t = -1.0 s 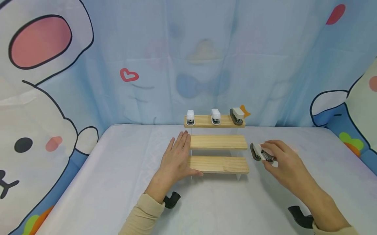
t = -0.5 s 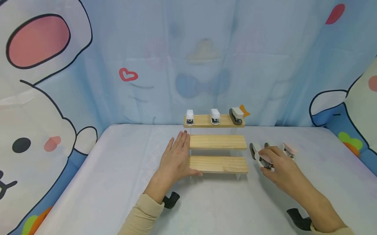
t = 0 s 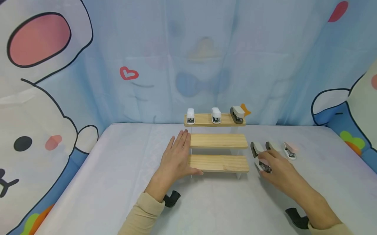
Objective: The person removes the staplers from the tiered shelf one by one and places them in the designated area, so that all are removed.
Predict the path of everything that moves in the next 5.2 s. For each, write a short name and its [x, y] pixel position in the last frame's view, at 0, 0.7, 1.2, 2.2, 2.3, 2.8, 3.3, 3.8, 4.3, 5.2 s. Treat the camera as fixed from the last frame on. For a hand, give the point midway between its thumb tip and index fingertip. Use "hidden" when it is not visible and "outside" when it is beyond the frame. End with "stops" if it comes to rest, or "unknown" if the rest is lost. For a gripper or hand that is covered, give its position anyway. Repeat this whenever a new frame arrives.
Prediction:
right hand: [266, 164] [267, 166] [270, 165] [271, 166] [270, 167] [269, 153] [263, 141] [258, 130] [252, 120] [241, 117]

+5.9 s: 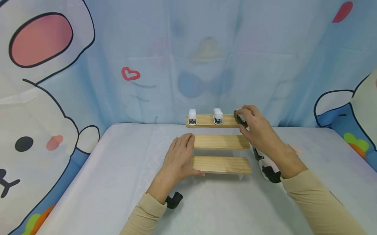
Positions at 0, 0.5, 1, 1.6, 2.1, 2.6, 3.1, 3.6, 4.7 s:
gray mini stapler: [240, 118] [243, 119] [247, 119] [253, 120] [259, 122] [265, 126] [271, 132] [277, 139] [287, 148]
right hand: [247, 120] [249, 120] [253, 121] [258, 122] [264, 124] [270, 129] [277, 135] [283, 140] [292, 149]

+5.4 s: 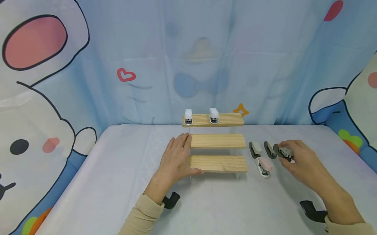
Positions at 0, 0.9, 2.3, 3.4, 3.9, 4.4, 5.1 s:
gray mini stapler: [283, 153] [278, 163] [278, 165] [278, 168] stops
right hand: [286, 152] [283, 163] [284, 162] [277, 145] [271, 136] [261, 131] [249, 126]

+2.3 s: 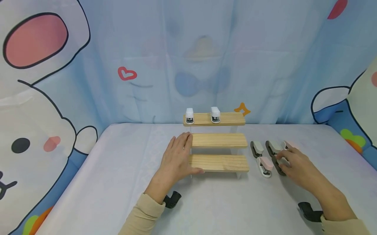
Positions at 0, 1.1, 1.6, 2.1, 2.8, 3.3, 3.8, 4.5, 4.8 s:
right hand: [286, 161] [279, 144] [273, 136] [263, 131] [251, 126] [238, 121] [230, 115] [219, 117] [221, 116]

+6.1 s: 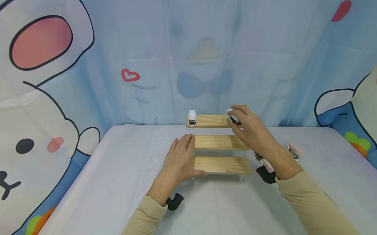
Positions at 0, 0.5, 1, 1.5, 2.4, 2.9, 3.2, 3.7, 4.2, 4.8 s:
white mini stapler: [234, 118] [241, 122] [249, 126] [260, 132] [282, 142] [293, 148] [297, 151] [304, 158] [304, 164] [302, 169]
right hand: [238, 120] [245, 123] [253, 127] [263, 133] [283, 142] [294, 147] [297, 150] [302, 156] [304, 164] [306, 166]

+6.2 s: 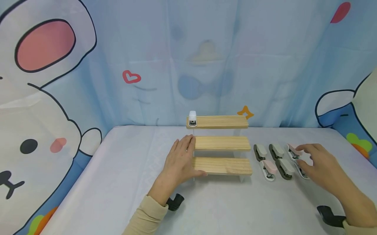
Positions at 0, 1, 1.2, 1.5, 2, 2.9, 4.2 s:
right hand: [303, 155] [270, 133] [264, 130] [252, 127] [235, 126] [220, 123] [202, 122]

